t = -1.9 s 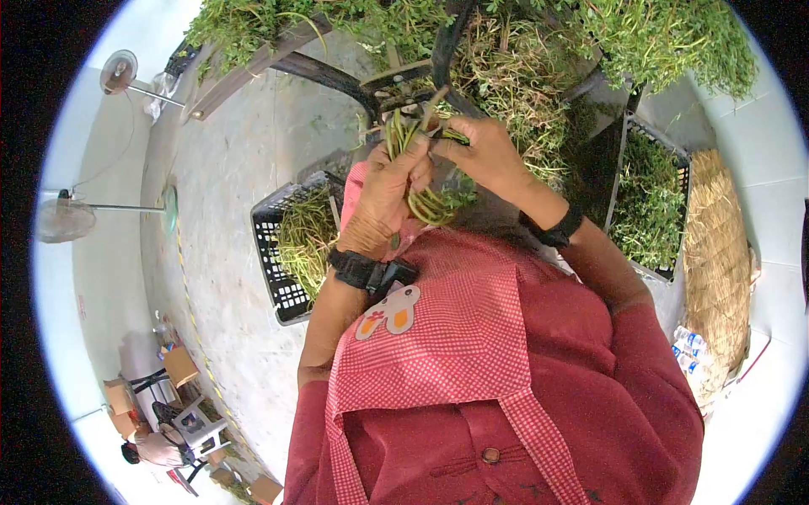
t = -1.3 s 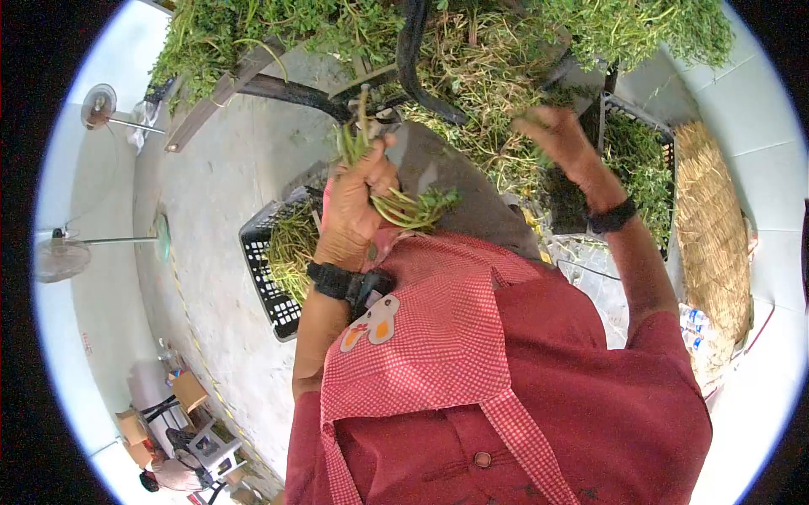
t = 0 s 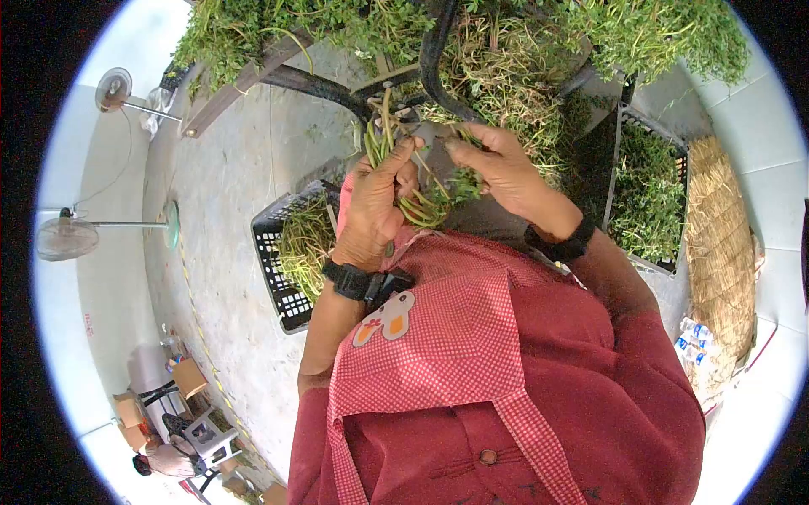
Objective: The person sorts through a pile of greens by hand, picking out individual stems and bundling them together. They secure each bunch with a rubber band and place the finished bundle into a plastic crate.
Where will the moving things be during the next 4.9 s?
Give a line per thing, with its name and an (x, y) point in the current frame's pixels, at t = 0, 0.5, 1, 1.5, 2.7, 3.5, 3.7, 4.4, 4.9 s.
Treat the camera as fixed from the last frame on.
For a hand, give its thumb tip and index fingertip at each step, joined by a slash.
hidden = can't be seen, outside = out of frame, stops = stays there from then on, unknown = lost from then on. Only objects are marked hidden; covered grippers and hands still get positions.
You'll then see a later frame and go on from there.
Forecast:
bunch of green stems: (402, 179) (397, 181) (382, 187) (362, 201) (404, 177) (401, 181) (407, 187) stops
left hand: (405, 142)/(415, 146) (400, 145)/(411, 148) (364, 141)/(380, 138) (356, 157)/(372, 152) (384, 153)/(399, 149) (386, 150)/(402, 148) (381, 147)/(394, 150) (368, 144)/(382, 150) (368, 142)/(384, 151)
right hand: (450, 144)/(443, 146) (558, 105)/(562, 102) (457, 151)/(461, 165) (284, 174)/(303, 180) (449, 202)/(444, 171) (461, 193)/(453, 177) (478, 155)/(480, 141) (437, 202)/(440, 179) (467, 138)/(476, 143)

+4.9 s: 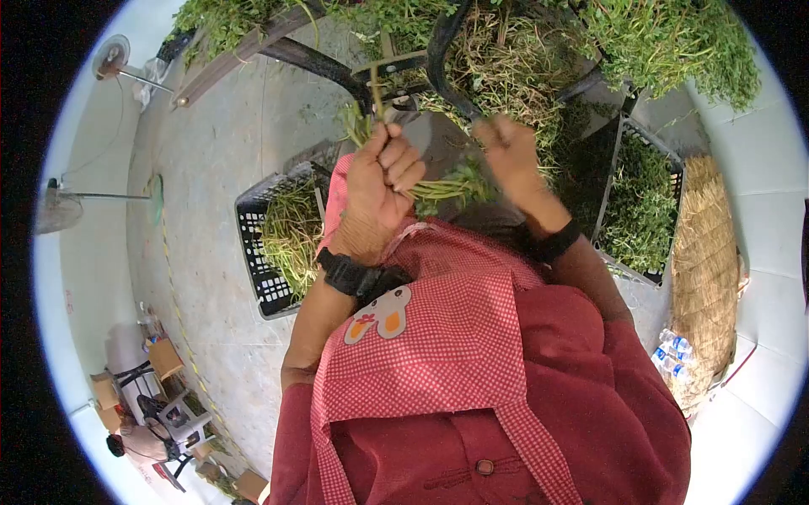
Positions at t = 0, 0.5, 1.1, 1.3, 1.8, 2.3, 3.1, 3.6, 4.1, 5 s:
bunch of green stems: (404, 177) (390, 157) (386, 172) (385, 166) (393, 160) (398, 179) (404, 189) (399, 175) (409, 188) (405, 177)
left hand: (373, 124)/(390, 134) (345, 132)/(354, 137) (350, 124)/(365, 133) (356, 118)/(372, 123) (372, 118)/(388, 121) (361, 121)/(374, 129) (361, 126)/(374, 133) (354, 124)/(367, 129) (371, 129)/(384, 140) (372, 127)/(382, 136)
right hand: (475, 130)/(484, 137) (440, 176)/(437, 183) (457, 287)/(463, 290) (486, 146)/(475, 177) (446, 175)/(446, 161) (501, 138)/(496, 141) (503, 132)/(501, 138) (463, 163)/(455, 172) (453, 174)/(462, 165) (449, 150)/(463, 151)

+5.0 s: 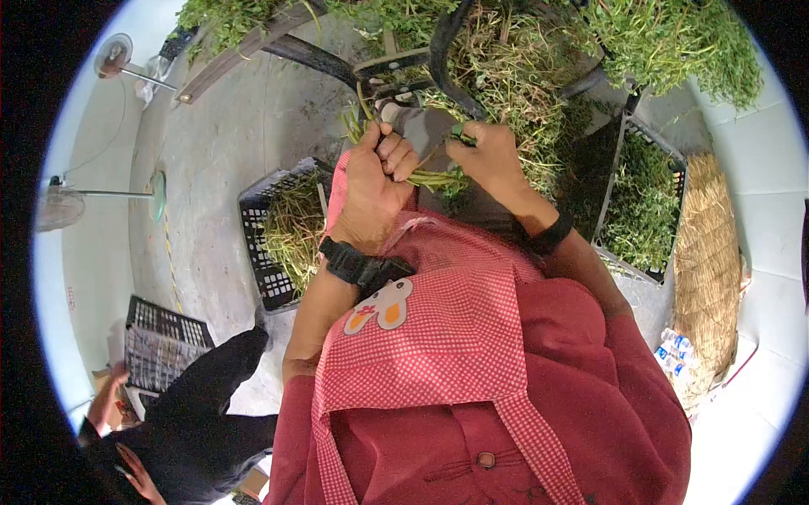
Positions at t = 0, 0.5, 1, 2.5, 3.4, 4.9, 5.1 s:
bunch of green stems: (407, 172) (387, 158) (392, 162) (375, 169) (367, 164) (360, 159) (361, 151)
left hand: (374, 122)/(384, 131) (343, 119)/(349, 123) (346, 121)/(350, 125) (324, 119)/(341, 126) (316, 122)/(334, 130) (305, 117)/(325, 123) (319, 110)/(343, 120)
right hand: (450, 145)/(464, 147) (495, 134)/(492, 131) (449, 186)/(434, 190) (442, 193)/(441, 203) (441, 173)/(440, 180) (439, 185)/(446, 196) (426, 156)/(435, 147)

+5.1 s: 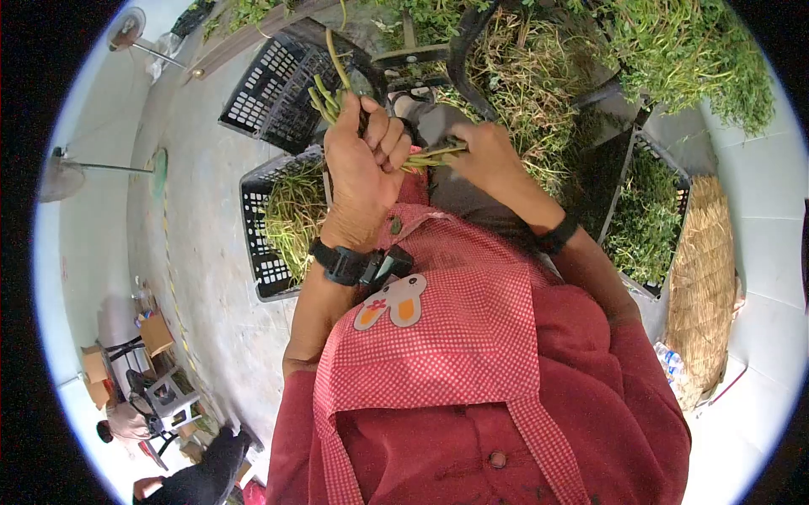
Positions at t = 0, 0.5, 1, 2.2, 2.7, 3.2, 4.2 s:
bunch of green stems: (379, 141) (370, 145) (347, 153) (389, 128) (425, 141) (419, 159) (381, 147)
left hand: (342, 94)/(367, 107) (348, 102)/(371, 122) (289, 118)/(304, 125) (407, 125)/(428, 117) (425, 153)/(426, 131) (438, 163)/(437, 149) (372, 117)/(411, 120)
right hand: (443, 153)/(453, 144) (447, 121)/(452, 114) (435, 169)/(437, 176) (627, 177)/(640, 166) (562, 160)/(563, 154) (435, 157)/(427, 138) (449, 135)/(445, 118)

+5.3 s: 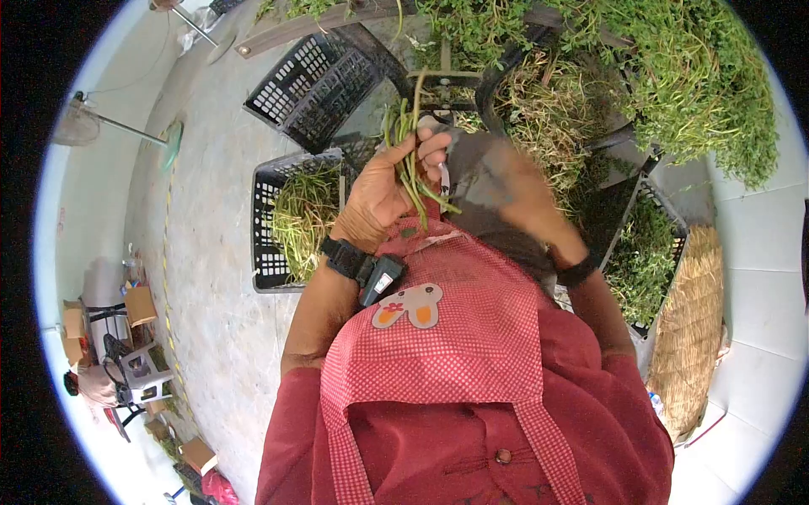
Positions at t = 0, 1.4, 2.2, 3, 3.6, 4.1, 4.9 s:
bunch of green stems: (410, 162) (415, 155) (374, 131) (271, 181) (268, 203) (279, 228) hidden
left hand: (409, 136)/(430, 134) (413, 130)/(428, 131) (382, 117)/(397, 131) (279, 180)/(285, 184) (273, 209)/(273, 214) (301, 244)/(294, 242) (297, 179)/(305, 175)
right hand: (487, 177)/(489, 154) (454, 163)/(444, 159) (499, 141)/(489, 148) (457, 236)/(449, 225) (459, 226)/(451, 215) (450, 220)/(443, 209) (449, 222)/(447, 210)

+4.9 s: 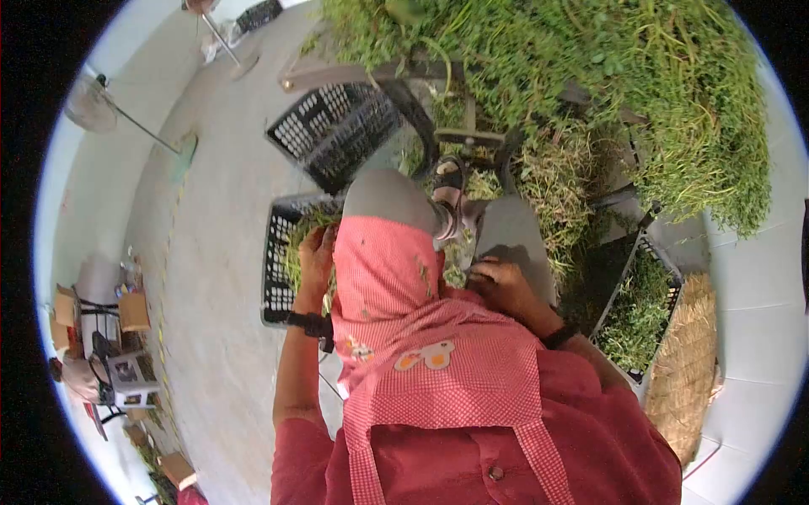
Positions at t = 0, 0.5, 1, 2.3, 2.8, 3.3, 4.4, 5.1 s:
bunch of leafy green stems: hidden hidden outside outside outside (554, 6) (524, 120) (455, 94)
left hand: (330, 226)/(337, 223) (368, 134)/(380, 134) (564, 89)/(575, 103) (481, 144)/(490, 152) (485, 161)/(494, 168) (478, 156)/(487, 167) (542, 157)/(516, 111) (478, 114)/(487, 107)
right hand: (474, 282)/(472, 272) (494, 255)/(495, 249) outside outside outside outside (554, 99)/(524, 88) outside

